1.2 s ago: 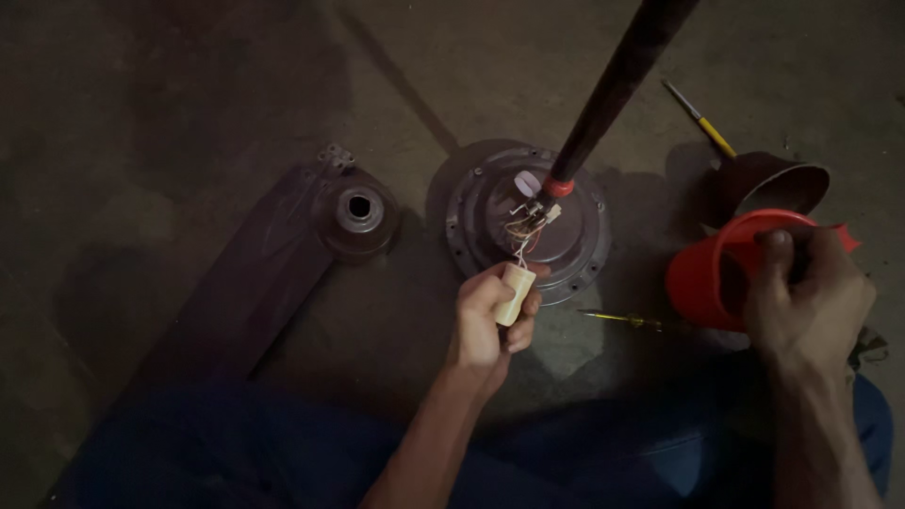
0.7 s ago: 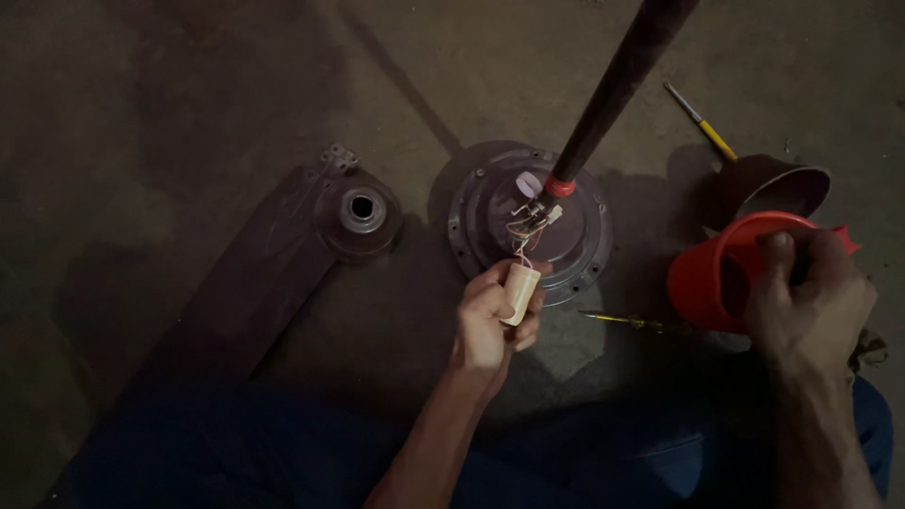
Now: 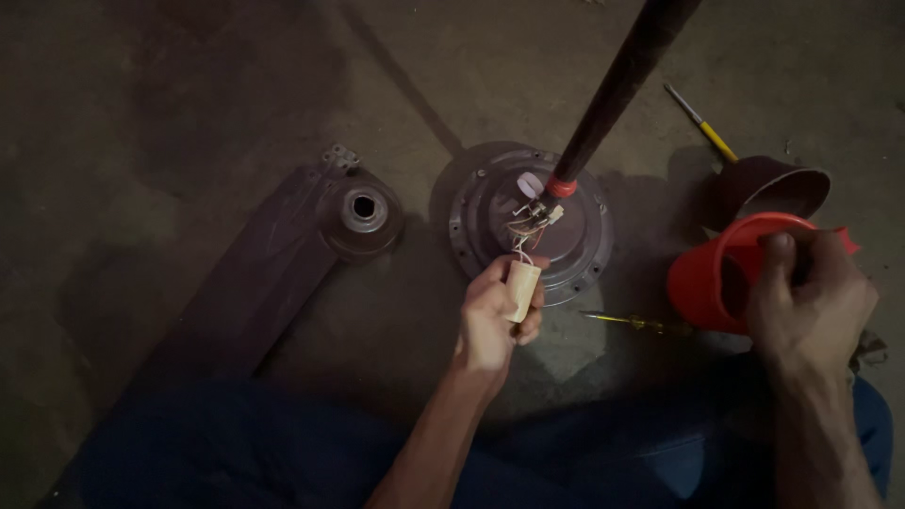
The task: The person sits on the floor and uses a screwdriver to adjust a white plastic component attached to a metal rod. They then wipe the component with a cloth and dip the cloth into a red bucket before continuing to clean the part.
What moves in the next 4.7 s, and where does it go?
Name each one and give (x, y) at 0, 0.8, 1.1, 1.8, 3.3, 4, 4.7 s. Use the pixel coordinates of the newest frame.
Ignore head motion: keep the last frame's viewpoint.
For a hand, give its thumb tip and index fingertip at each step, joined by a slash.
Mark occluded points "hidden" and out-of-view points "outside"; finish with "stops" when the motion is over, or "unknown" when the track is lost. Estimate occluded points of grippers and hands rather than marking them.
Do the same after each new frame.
white cylindrical capacitor: (520, 291) (521, 291) (522, 289) (516, 289) (505, 288) stops
small dark cloth: hidden hidden hidden (708, 287) (508, 319) (511, 322) (502, 322)
red plastic jug: (747, 276) (744, 275) (745, 277) (722, 286) stops
left hand: (510, 297)/(542, 268) (512, 292)/(540, 267) (513, 302)/(541, 263) (509, 266)/(533, 268) (473, 252)/(510, 271) (475, 257)/(503, 278) (469, 260)/(503, 278)
right hand: (781, 228)/(780, 239) (780, 244)/(781, 250) (778, 234)/(781, 243) (706, 303)/(712, 275) (503, 315)/(501, 293) (510, 314)/(508, 299) (503, 320)/(507, 305)

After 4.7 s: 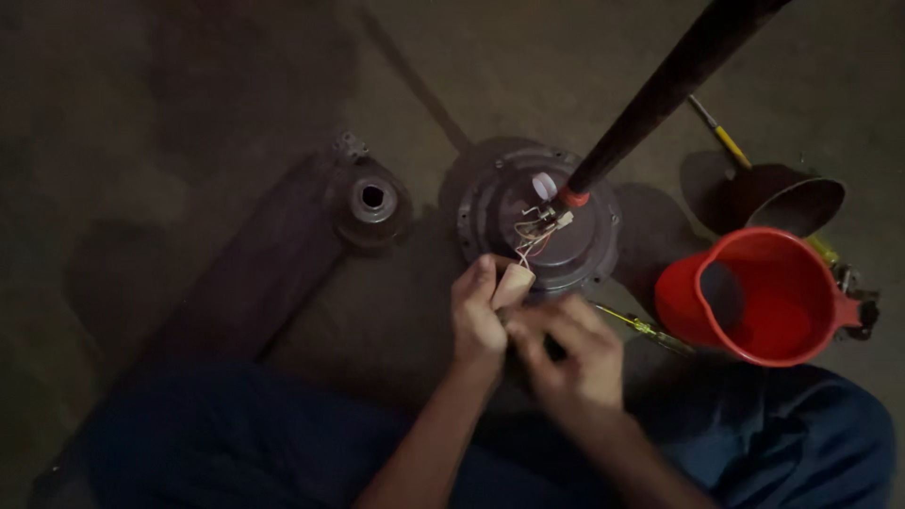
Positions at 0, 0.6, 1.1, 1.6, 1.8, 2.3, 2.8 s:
small dark cloth: (515, 320) (529, 293) (513, 319) (526, 289) (519, 298) stops
left hand: (483, 255)/(516, 275) (480, 253)/(518, 268) (473, 256)/(516, 267) (461, 256)/(515, 267) (463, 261)/(519, 270) stops
right hand: (516, 318)/(520, 303) (530, 304)/(531, 291) (516, 322)/(522, 307) (526, 299)/(529, 284) (519, 307)/(518, 293) (518, 312)/(521, 300) (518, 315)/(521, 303)

